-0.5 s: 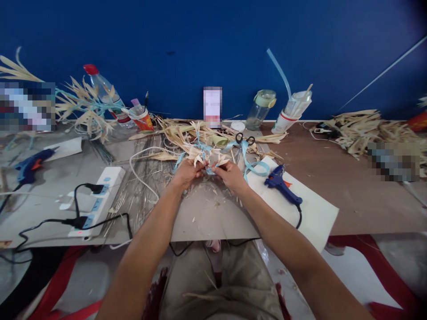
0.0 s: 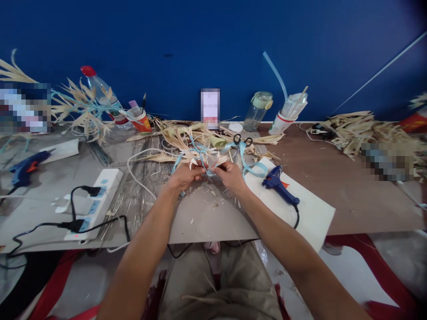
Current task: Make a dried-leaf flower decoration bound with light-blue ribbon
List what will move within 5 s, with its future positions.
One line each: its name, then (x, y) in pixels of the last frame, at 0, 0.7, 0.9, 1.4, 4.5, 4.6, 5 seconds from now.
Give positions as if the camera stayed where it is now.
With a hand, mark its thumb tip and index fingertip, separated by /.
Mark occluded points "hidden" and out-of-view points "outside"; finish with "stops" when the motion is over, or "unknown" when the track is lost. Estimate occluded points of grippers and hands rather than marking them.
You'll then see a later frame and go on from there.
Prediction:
light-blue ribbon strip: (222, 180) (219, 177) (229, 186) (228, 187) (223, 187) (223, 190) (229, 191)
right hand: (212, 168)/(213, 170) (212, 172)/(212, 167) (227, 161)/(225, 153) (213, 176)/(212, 171) (211, 173)/(217, 184) (211, 176)/(216, 185) (220, 170)/(220, 173)

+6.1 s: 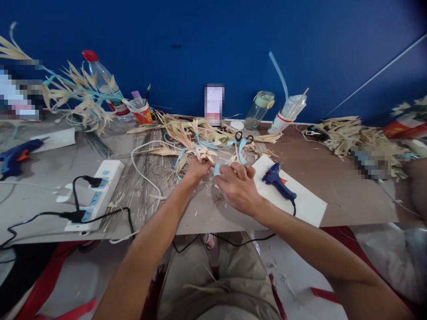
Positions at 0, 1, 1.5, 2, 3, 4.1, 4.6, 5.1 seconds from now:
dried-leaf flower sprig: (202, 154) (204, 152) (205, 157) (209, 158) (212, 160) (217, 164) (213, 161) (205, 157)
light-blue ribbon strip: (223, 179) (236, 194) (236, 196) (237, 197) (237, 199) (238, 200) (238, 201) (231, 204)
left hand: (217, 162)/(213, 162) (222, 161)/(215, 160) (215, 163)/(213, 166) (217, 166)/(213, 164) (217, 169)/(218, 171) (226, 176)/(223, 177) (225, 173)/(220, 172) unknown
right hand: (223, 182)/(217, 180) (219, 165)/(220, 164) (220, 169)/(221, 169) (216, 172)/(217, 170) (217, 175)/(216, 174) (220, 180)/(220, 178) (219, 178)/(223, 177) (213, 169)/(217, 170)

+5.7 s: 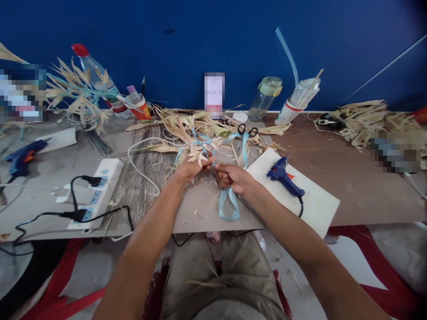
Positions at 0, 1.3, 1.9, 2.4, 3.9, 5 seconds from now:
light-blue ribbon strip: (229, 204) (227, 197) (228, 192) (226, 195) (226, 194) (228, 191)
left hand: (217, 161)/(211, 160) (220, 160)/(213, 157) (213, 152)/(208, 152) unknown
right hand: (213, 166)/(219, 169) (214, 166)/(221, 167) (223, 158)/(224, 157) (213, 166)/(217, 168) (219, 161)/(220, 162) (213, 163)/(219, 167)

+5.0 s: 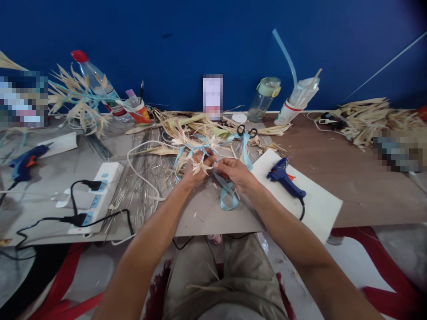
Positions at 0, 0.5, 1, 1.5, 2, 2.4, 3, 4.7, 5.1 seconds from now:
right hand: (212, 165)/(218, 169) (210, 172)/(223, 173) (209, 173)/(220, 176) (212, 170)/(220, 175) (226, 179)/(228, 179) (249, 171)/(247, 173) (213, 163)/(219, 166) (219, 168)/(225, 167) (226, 163)/(231, 163)

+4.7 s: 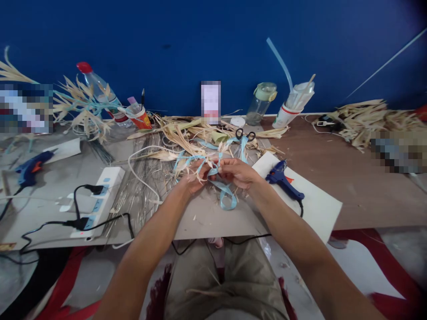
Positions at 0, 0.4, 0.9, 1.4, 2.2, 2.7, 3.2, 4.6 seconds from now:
light-blue ribbon strip: (227, 196) (224, 200) (212, 206) (214, 209) stops
right hand: (218, 171)/(223, 171) (224, 166)/(229, 166) (223, 167)/(228, 166) (221, 167)/(226, 168) (219, 165)/(221, 165) (214, 167)/(218, 169) (219, 156)/(224, 162) (219, 159)/(221, 161)

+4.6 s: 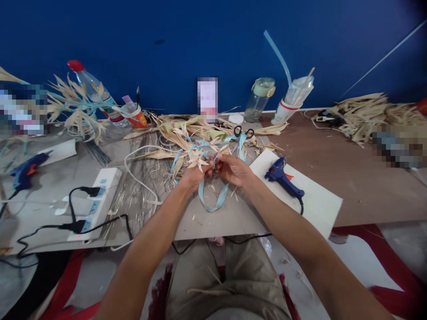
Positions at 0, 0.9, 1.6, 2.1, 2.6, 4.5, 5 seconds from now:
dried-leaf flower sprig: (199, 157) (199, 160) (197, 162) (200, 162) (197, 163) (198, 164) (196, 168)
right hand: (216, 157)/(219, 159) (212, 162)/(220, 166) (212, 162)/(220, 165) (211, 165)/(217, 167) (214, 163)/(217, 164) (211, 167)/(217, 170) (213, 166)/(221, 170)

